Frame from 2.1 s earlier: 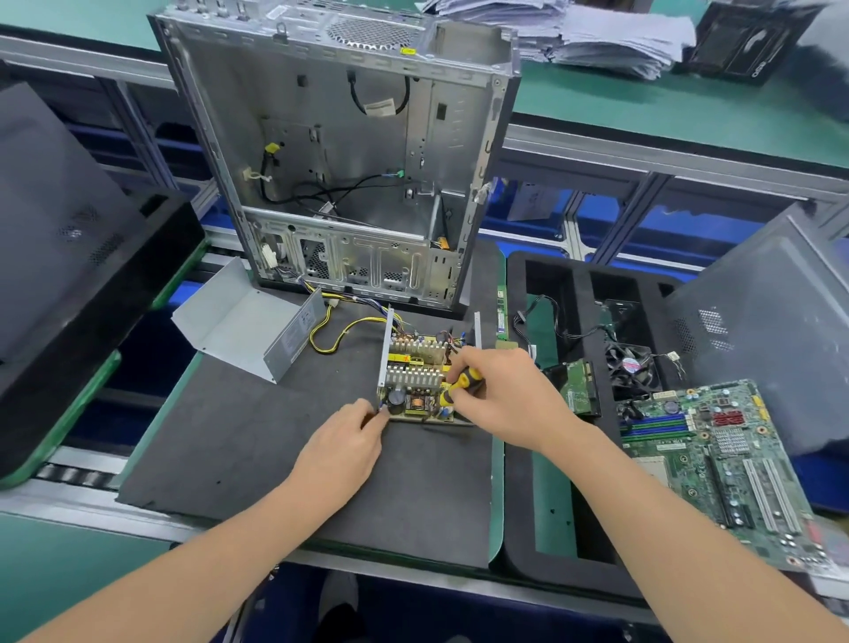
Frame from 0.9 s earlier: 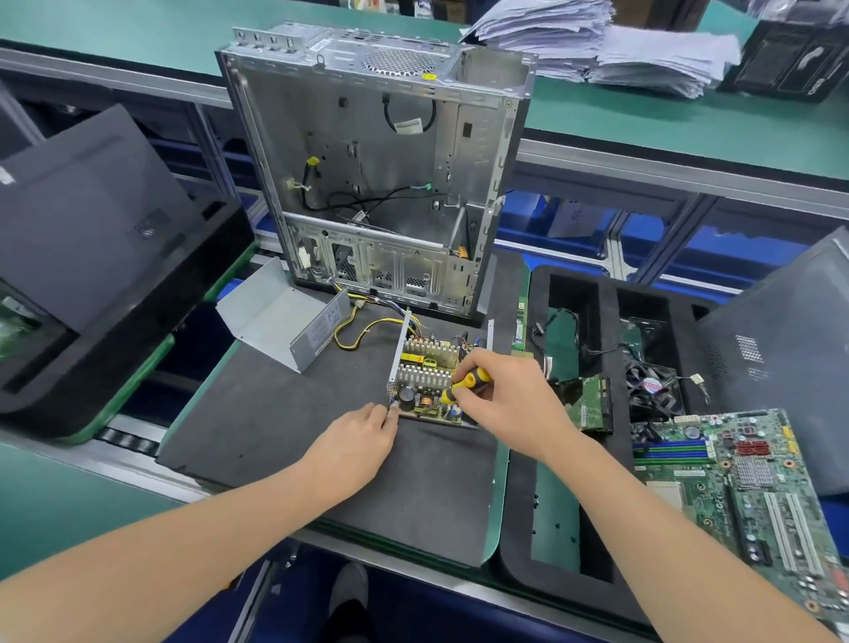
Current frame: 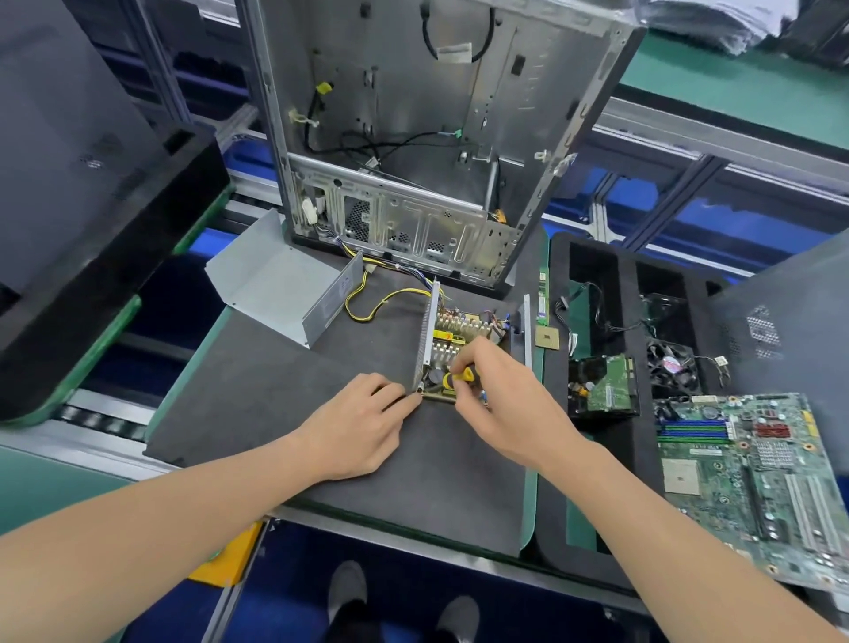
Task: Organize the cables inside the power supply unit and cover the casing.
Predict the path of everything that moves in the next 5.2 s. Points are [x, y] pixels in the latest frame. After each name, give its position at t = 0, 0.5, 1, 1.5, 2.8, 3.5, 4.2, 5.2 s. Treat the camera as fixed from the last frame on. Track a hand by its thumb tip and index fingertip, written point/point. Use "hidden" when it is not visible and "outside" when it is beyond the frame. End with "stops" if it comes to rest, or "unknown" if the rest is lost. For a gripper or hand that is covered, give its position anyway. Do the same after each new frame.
yellow and black screwdriver: [460, 378] [460, 378] [459, 373] [457, 374] [451, 356] [441, 365] [441, 372] [438, 365]
right hand: [456, 383]/[455, 377] [456, 385]/[457, 379] [456, 381]/[455, 374] [454, 382]/[451, 376] [432, 361]/[466, 361] [430, 359]/[448, 352] [439, 372]/[446, 360] [437, 353]/[449, 345]

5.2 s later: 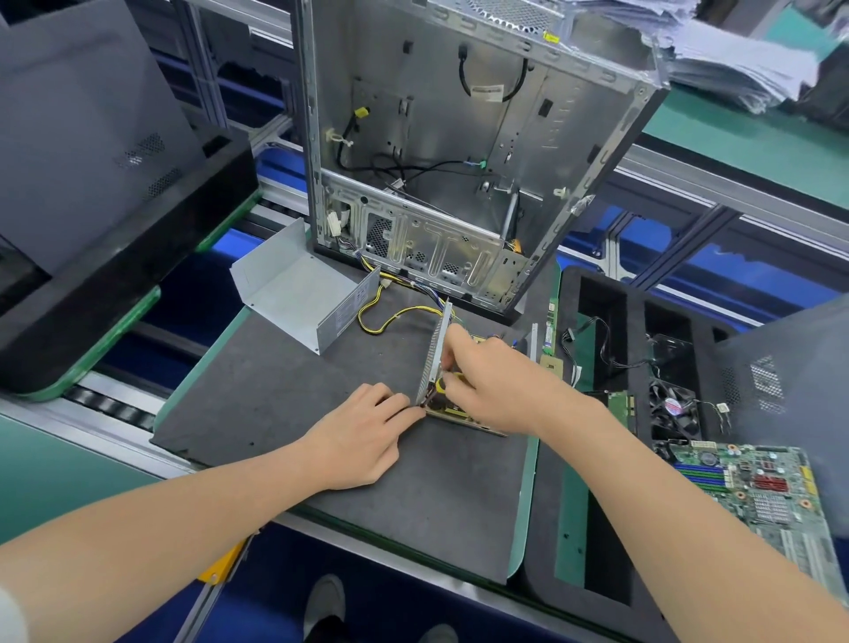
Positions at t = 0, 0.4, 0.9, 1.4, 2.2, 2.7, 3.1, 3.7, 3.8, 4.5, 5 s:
yellow and black screwdriver: [443, 384] [441, 382] [446, 386] [444, 382] [444, 374] [450, 365] [442, 369] [452, 370] [470, 366] [608, 411] [639, 481]
left hand: [396, 440]/[419, 411] [396, 441]/[419, 411] [395, 441]/[420, 411] [396, 441]/[418, 412] [395, 442]/[417, 415] [395, 440]/[419, 411] [395, 443]/[416, 413] [393, 445]/[407, 426] [394, 443]/[402, 429] [518, 500]/[539, 496] [559, 515]/[565, 513]
right hand: [443, 373]/[455, 366] [438, 361]/[458, 358] [437, 361]/[469, 358] [443, 362]/[464, 361] [434, 358]/[466, 355] [439, 369]/[459, 342] [426, 374]/[450, 362] [434, 375]/[457, 370] [450, 370]/[471, 364] [620, 432]/[645, 436] [644, 508]/[644, 481]

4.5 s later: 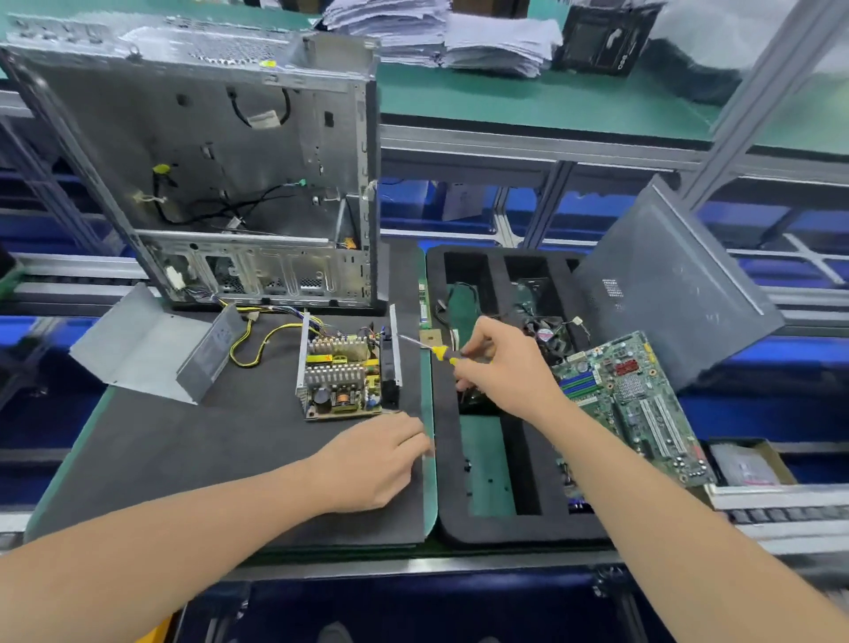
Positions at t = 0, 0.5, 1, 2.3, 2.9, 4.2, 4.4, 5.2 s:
yellow and black screwdriver: [444, 353] [517, 405] [514, 396] [390, 288] [392, 323] [376, 342] [376, 347] [373, 356]
left hand: [406, 460]/[423, 450] [473, 463]/[482, 460] [480, 459]/[486, 451] [347, 348]/[352, 344] [361, 381]/[367, 381] [361, 411]/[364, 385] [366, 417]/[364, 386] [369, 413]/[362, 386]
right hand: [460, 367]/[478, 362] [527, 425]/[521, 404] [524, 414]/[517, 404] [395, 267]/[394, 286] [389, 310]/[391, 325] [367, 345]/[376, 348] [368, 352]/[375, 354] [363, 362]/[371, 361]

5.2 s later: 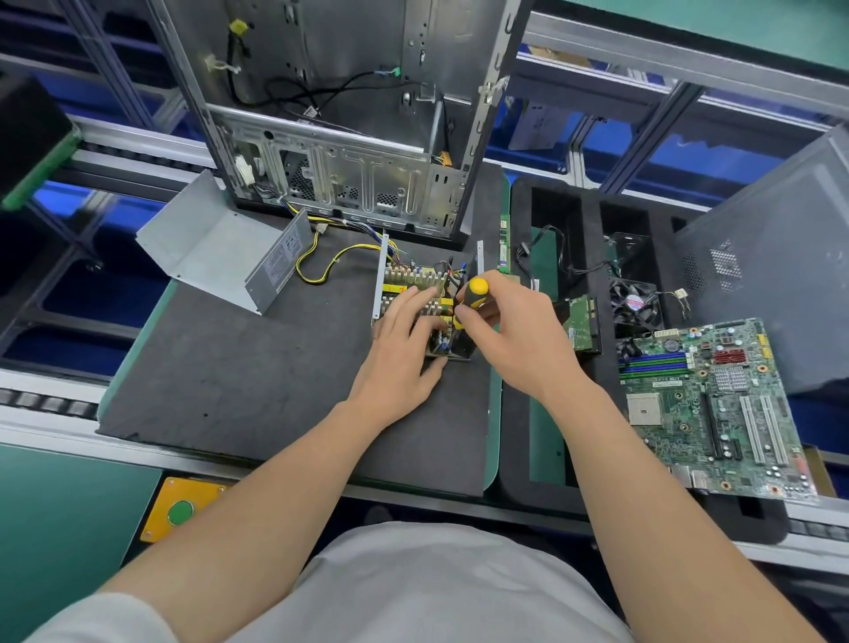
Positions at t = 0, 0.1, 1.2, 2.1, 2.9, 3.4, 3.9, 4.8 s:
left hand: [441, 357]/[439, 327] [441, 358]/[439, 328] [452, 355]/[441, 343] [451, 351]/[441, 345] [444, 360]/[434, 333] stops
right hand: [458, 305]/[465, 305] [458, 307]/[465, 306] [484, 293]/[484, 293] [481, 297]/[479, 290] [471, 310]/[473, 306] [471, 316]/[469, 310] stops

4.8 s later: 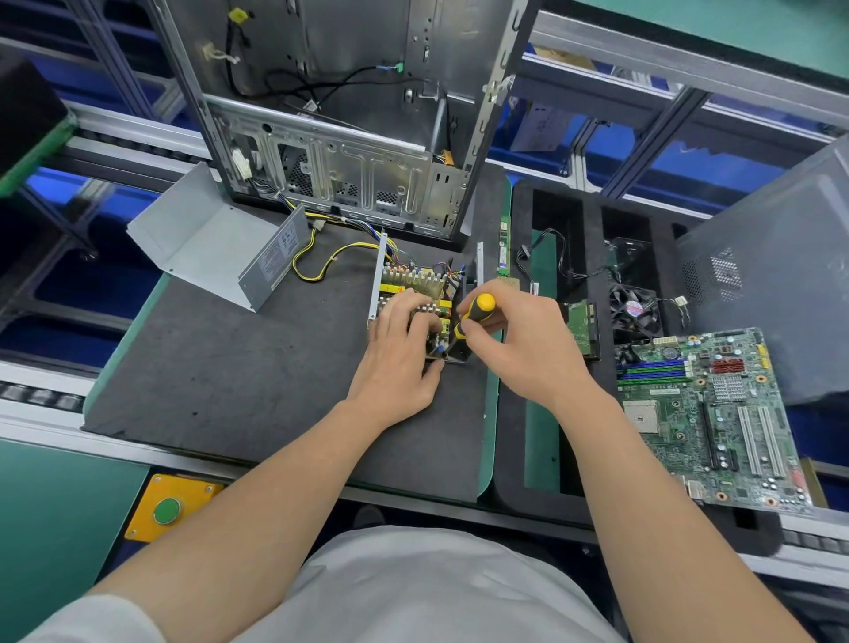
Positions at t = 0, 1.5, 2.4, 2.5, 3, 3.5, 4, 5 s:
yellow and black screwdriver: [474, 316] [463, 300] [464, 311] [465, 307] [462, 315] [474, 310] [467, 306] [466, 308]
left hand: [438, 363]/[431, 332] [447, 344]/[438, 338] [446, 344]/[440, 339] [445, 344]/[439, 340] [448, 345]/[443, 340] [449, 349]/[442, 343] stops
right hand: [468, 324]/[464, 316] [448, 304]/[471, 302] [458, 318]/[449, 306] [453, 309]/[456, 302] [462, 323]/[450, 313] [445, 297]/[488, 312] [447, 306]/[470, 303] [461, 307]/[453, 296]

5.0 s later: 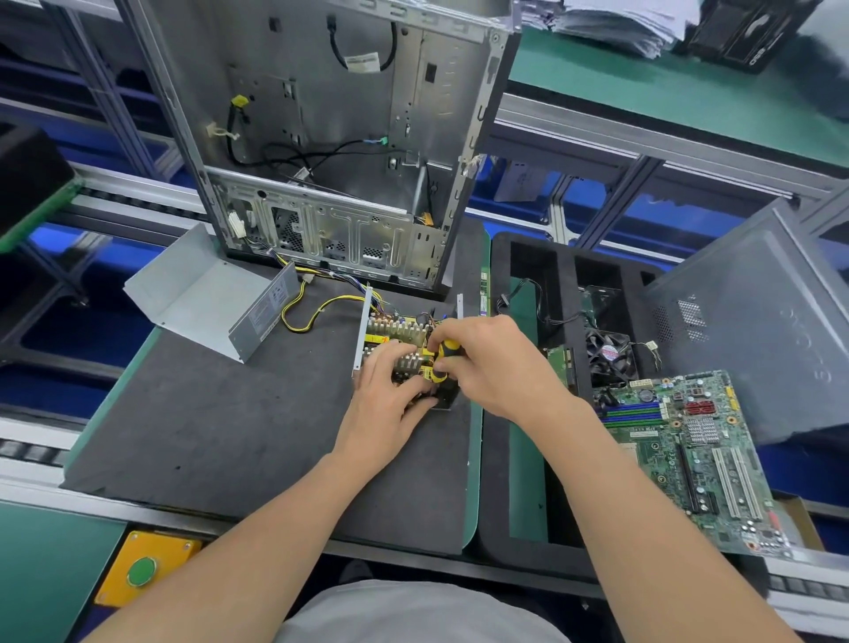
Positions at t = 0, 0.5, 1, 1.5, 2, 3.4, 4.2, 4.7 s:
yellow and black screwdriver: [444, 358] [471, 323] [493, 337] [533, 359] [617, 400] [572, 309] [476, 283] [482, 273]
open power supply unit: [406, 355] [409, 355] [386, 370] [369, 365] [382, 380] stops
left hand: [430, 399]/[423, 391] [411, 415]/[422, 364] [380, 409]/[396, 377] [458, 361]/[452, 350] [530, 462]/[533, 467] [474, 334]/[468, 318] [399, 311]/[403, 297] [407, 306]/[407, 274]
right hand: [439, 357]/[432, 346] [467, 319]/[459, 309] [498, 356]/[480, 347] [522, 348]/[515, 334] [615, 383]/[633, 401] [583, 301]/[582, 305] [479, 264]/[486, 275] [488, 253]/[486, 263]

